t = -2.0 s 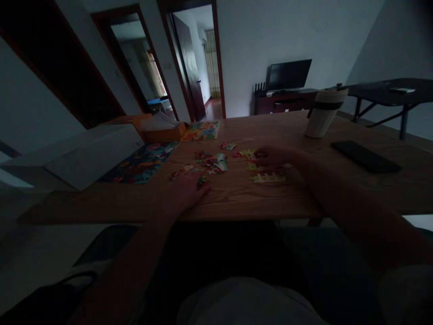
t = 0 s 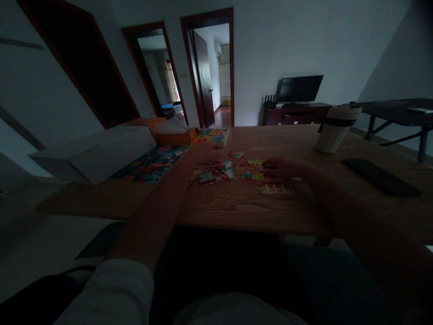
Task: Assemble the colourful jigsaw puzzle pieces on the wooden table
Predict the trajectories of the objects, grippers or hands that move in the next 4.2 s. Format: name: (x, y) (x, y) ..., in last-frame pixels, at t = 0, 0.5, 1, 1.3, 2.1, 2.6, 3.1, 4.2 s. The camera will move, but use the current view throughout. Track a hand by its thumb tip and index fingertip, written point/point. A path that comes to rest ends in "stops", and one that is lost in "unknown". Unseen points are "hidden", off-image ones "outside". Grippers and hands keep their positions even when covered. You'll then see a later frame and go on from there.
pale blue puzzle piece: (229, 165) (229, 165) (229, 166) (228, 165) (229, 165) (238, 162) (288, 153) hidden
left hand: (221, 157)/(224, 153) (212, 163)/(213, 161) (230, 178)/(232, 168) (221, 166)/(223, 158) (230, 173)/(227, 170) (239, 169)/(237, 160) (230, 160)/(230, 149) (222, 160)/(223, 154)

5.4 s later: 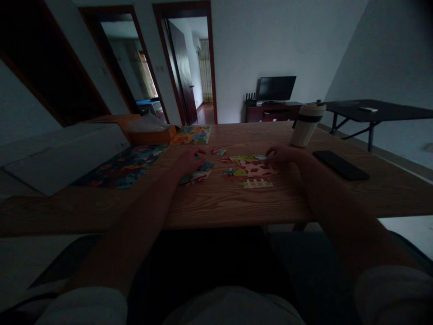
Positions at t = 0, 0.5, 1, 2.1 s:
pale blue puzzle piece: (260, 157) (268, 157) (273, 154) (273, 154)
left hand: (204, 159)/(205, 155) (181, 153)/(182, 151) (190, 167)/(189, 161) (195, 170)/(195, 162)
right hand: (265, 162)/(265, 158) (272, 158)/(276, 159) stops

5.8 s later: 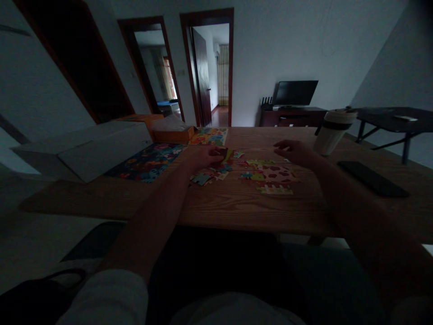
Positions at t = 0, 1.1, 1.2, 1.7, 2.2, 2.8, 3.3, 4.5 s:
lime green and brown puzzle piece: (225, 154) (265, 155) (274, 153) (294, 177) (299, 177) (301, 181) hidden (252, 187)
left hand: (227, 160)/(230, 153) (262, 159)/(260, 156) (271, 158)/(268, 154) (275, 173)/(274, 168) (275, 176)/(278, 171) (276, 178)/(276, 177) (270, 161)/(269, 159) (251, 197)/(253, 185)
right hand: (274, 151)/(273, 150) (275, 159)/(272, 160) (283, 163)/(279, 165) (300, 180)/(300, 184) (299, 178)/(301, 180) (298, 175)/(293, 173) (297, 167)/(291, 162) (280, 169)/(276, 169)

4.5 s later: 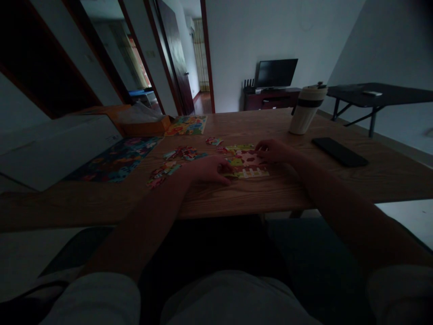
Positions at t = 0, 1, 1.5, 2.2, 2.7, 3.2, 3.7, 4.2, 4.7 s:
pink patterned puzzle piece: hidden hidden hidden (161, 178) (159, 195) (214, 176) stops
right hand: (258, 154)/(255, 154) (258, 155)/(255, 154) (267, 142)/(265, 142) (266, 147)/(265, 146) (264, 149)/(261, 147) (263, 151)/(260, 150) (261, 153)/(259, 153) stops

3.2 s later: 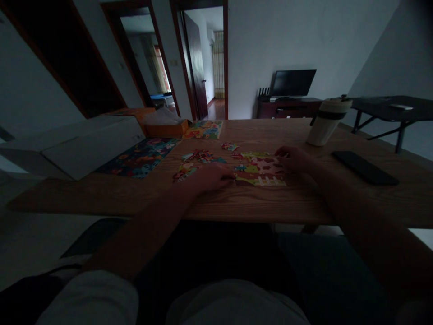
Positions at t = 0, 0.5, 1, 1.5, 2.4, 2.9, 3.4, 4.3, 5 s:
red patterned puzzle piece: hidden hidden hidden hidden (174, 170) (185, 169) (182, 156) (240, 163) (240, 164)
left hand: (231, 180)/(236, 180) (231, 184)/(234, 180) (233, 183)/(236, 181) (233, 184)/(239, 184) (186, 174)/(186, 165) (192, 176)/(194, 166) (192, 163)/(194, 144) (240, 163)/(249, 163) (243, 167)/(244, 168)
right hand: (279, 158)/(275, 157) (277, 160)/(274, 160) (276, 161)/(274, 160) (275, 161)/(273, 161) (268, 159)/(269, 158) stops

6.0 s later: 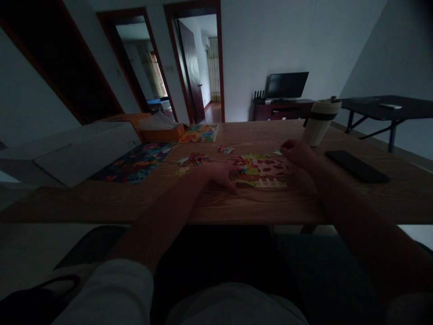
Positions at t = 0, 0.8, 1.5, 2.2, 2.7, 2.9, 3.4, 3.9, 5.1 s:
dark red multicoloured puzzle piece: hidden hidden hidden (201, 172) (197, 171) (198, 170) (208, 174) (219, 178) (218, 179)
right hand: (281, 150)/(280, 150) (281, 154)/(281, 152) (289, 154)/(290, 154) stops

